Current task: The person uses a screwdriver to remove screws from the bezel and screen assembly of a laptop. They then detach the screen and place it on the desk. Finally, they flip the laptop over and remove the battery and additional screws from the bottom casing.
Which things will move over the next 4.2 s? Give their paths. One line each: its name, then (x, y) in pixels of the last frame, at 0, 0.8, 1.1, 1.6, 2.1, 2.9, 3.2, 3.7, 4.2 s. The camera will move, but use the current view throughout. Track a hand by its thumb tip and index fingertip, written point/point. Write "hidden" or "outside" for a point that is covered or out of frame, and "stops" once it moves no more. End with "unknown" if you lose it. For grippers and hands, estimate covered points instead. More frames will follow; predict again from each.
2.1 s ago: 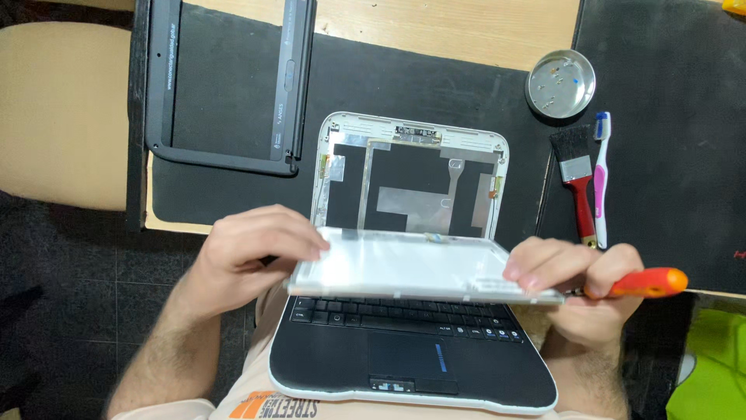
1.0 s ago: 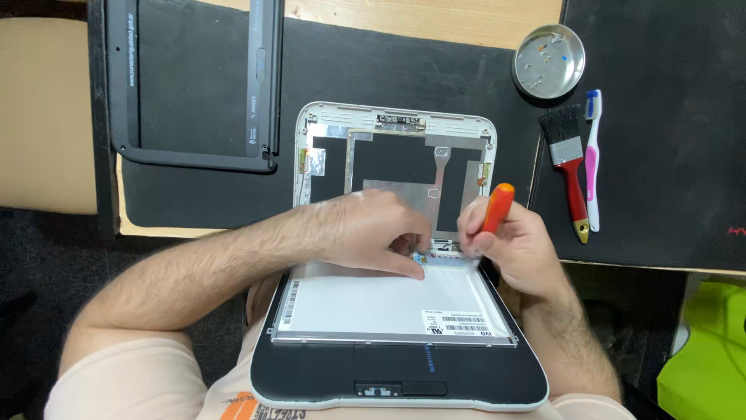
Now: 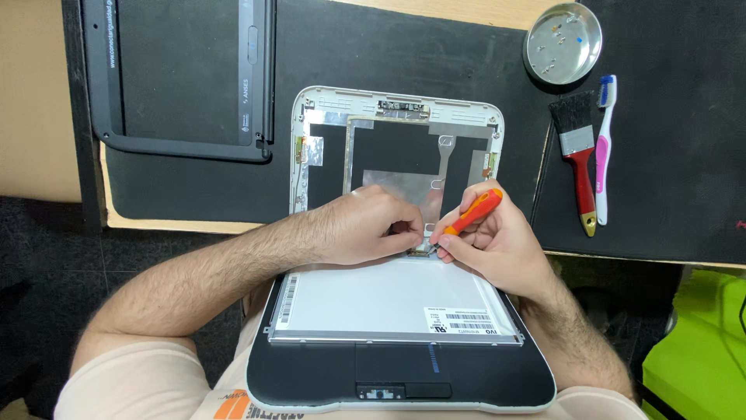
orange and red screwdriver: (467, 218) (469, 219) (462, 223) (461, 226) (464, 227) (475, 227) (480, 225) (479, 216) (532, 173)
left hand: (421, 238)/(413, 245) (422, 237)/(413, 243) (422, 236)/(414, 243) (421, 236)/(412, 243) (421, 241)/(413, 246) (419, 244)/(410, 248) (421, 239)/(414, 242) (420, 219)/(417, 216) (307, 233)/(332, 233)
right hand: (445, 246)/(460, 212) (444, 242)/(461, 213) (437, 245)/(452, 220) (435, 247)/(450, 221) (437, 251)/(454, 223) (445, 248)/(465, 223) (450, 241)/(473, 220) (456, 226)/(479, 209) (514, 183)/(557, 124)

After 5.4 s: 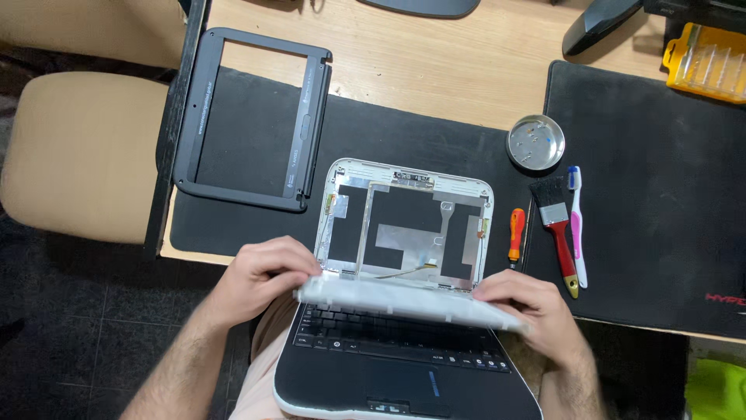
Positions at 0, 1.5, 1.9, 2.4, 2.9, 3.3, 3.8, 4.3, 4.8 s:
LCD screen panel: (408, 301) (433, 50) stops
orange and red screwdriver: (515, 243) (515, 243) (515, 243) (515, 243) (515, 243) (532, 250) (515, 301) (517, 255) (520, 254)
left hand: (310, 275)/(317, 277) (367, 93)/(351, 62) (363, 90)/(352, 67) (366, 85)/(354, 52) (335, 232)/(338, 221) (306, 269)/(314, 259) (298, 303)/(315, 289) (312, 256)/(310, 215) (315, 230)/(324, 223)
right hand: (486, 306)/(475, 299) (476, 110)/(500, 94) (470, 112)/(495, 104) (472, 103)/(497, 89) (503, 235)/(530, 228) (521, 262)/(516, 232) (492, 303)/(483, 280) (498, 258)/(498, 226) (493, 256)/(498, 232)

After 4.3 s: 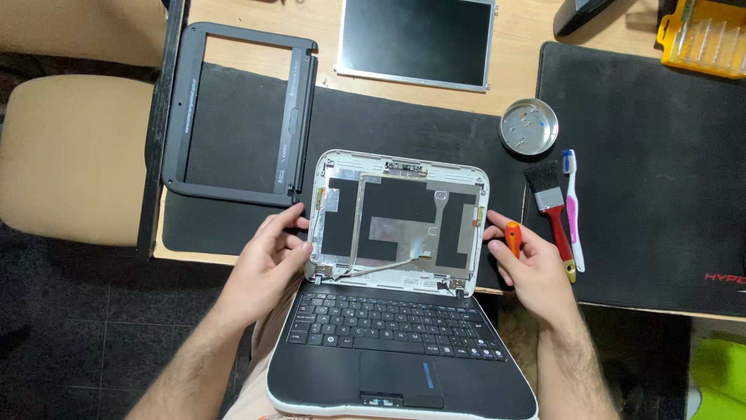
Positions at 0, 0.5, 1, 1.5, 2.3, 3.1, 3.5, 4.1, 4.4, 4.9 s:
white and black laptop: (392, 289) (391, 289) (404, 333) (398, 331) (403, 228) (402, 229) (397, 240) stops
orange and red screwdriver: (513, 240) (515, 240) (538, 301) (524, 330) (507, 230) (481, 137) (478, 161) (482, 175) (477, 178) (475, 178)
left hand: (306, 250)/(302, 209) (307, 224)/(317, 216) (286, 291)/(302, 282) (304, 321)/(307, 309) (332, 212)/(319, 205) (442, 197)/(424, 156) (442, 205)/(420, 173) (445, 210)/(423, 172) stops
right hand: (494, 245)/(493, 213) (489, 242)/(493, 218) (510, 314)/(504, 302) (490, 340)/(493, 329) (484, 226)/(488, 223) (465, 128)/(462, 119) (460, 152)/(473, 155) (461, 168)/(472, 172) (456, 174)/(468, 177) (455, 179)/(460, 174)

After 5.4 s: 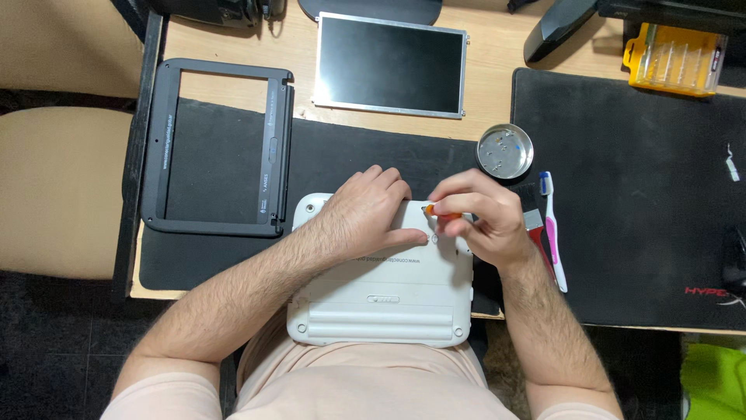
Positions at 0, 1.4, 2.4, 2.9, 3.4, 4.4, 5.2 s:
orange and red screwdriver: (450, 212) (440, 196) (436, 197) (436, 198) (479, 187) (460, 264) (446, 271)
left hand: (427, 238)/(403, 201) (425, 236)/(403, 202) (424, 236)/(403, 201) (423, 237)/(403, 202) (426, 237)/(403, 201) (373, 297)/(369, 265) (364, 299)/(390, 253)
right hand: (442, 228)/(434, 212) (443, 192)/(443, 183) (447, 185)/(429, 188) (439, 193)/(437, 187) (525, 160)/(478, 164) (445, 263)/(457, 251) (424, 280)/(434, 262)

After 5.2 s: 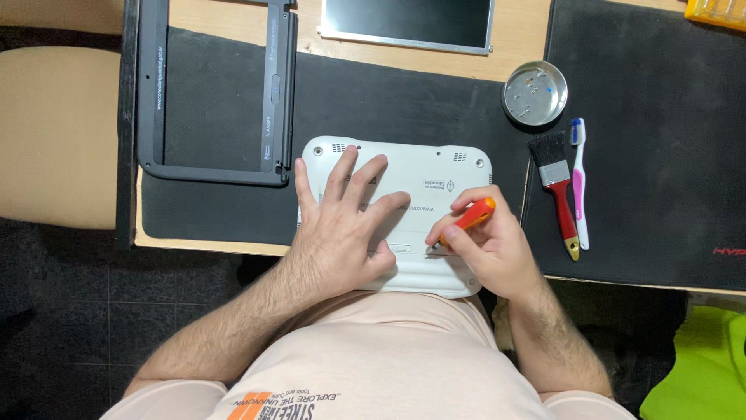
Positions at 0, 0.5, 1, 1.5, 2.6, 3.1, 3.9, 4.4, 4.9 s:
orange and red screwdriver: (465, 222) (453, 214) (453, 211) (454, 211) (457, 161) (386, 13) outside outside (364, 75)
laptop battery pack: (399, 275) (399, 275) (399, 275) (393, 277) (358, 178) (252, 33) outside outside outside
left hand: (377, 249)/(405, 201) (374, 247)/(406, 202) (379, 245)/(407, 204) (403, 295)/(394, 259) (354, 203)/(358, 127) (211, 59)/(162, 20) outside outside (169, 75)/(156, 45)
right hand: (441, 230)/(453, 212) (433, 229)/(442, 206) (430, 222)/(450, 213) (432, 220)/(449, 210) (416, 189)/(447, 169) (328, 51)/(367, 25) outside outside (339, 85)/(346, 84)

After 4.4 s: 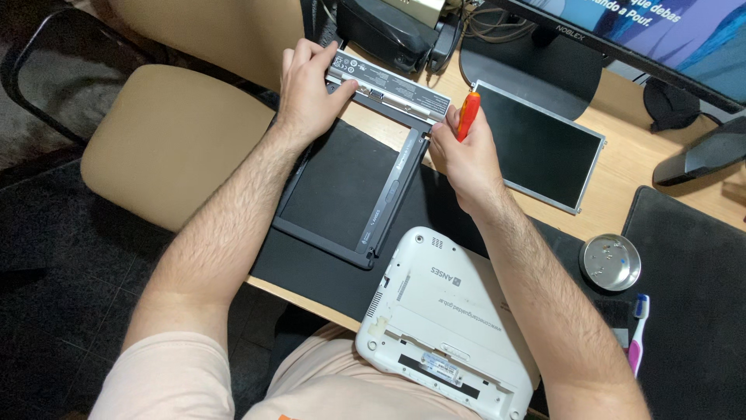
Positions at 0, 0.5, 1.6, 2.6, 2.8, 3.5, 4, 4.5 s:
white and black laptop: (452, 323) (452, 323) (458, 302) (465, 306) stops
orange and red screwdriver: (465, 121) (484, 214) (571, 372) (545, 397) (542, 403) (546, 409) (541, 408) (540, 404)
left hand: (356, 81)/(337, 42) (310, 147)/(313, 125) (444, 348)/(476, 302) (441, 374)/(405, 362) (437, 375)/(405, 359) (438, 354)/(428, 331) (435, 341)/(432, 326) (429, 336)/(428, 327)
right hand: (435, 126)/(453, 128) (460, 214)/(465, 215) (520, 373)/(547, 351) (523, 393)/(564, 394) (520, 394)/(555, 401) outside/(546, 411) outside/(540, 407) (561, 408)/(538, 387)

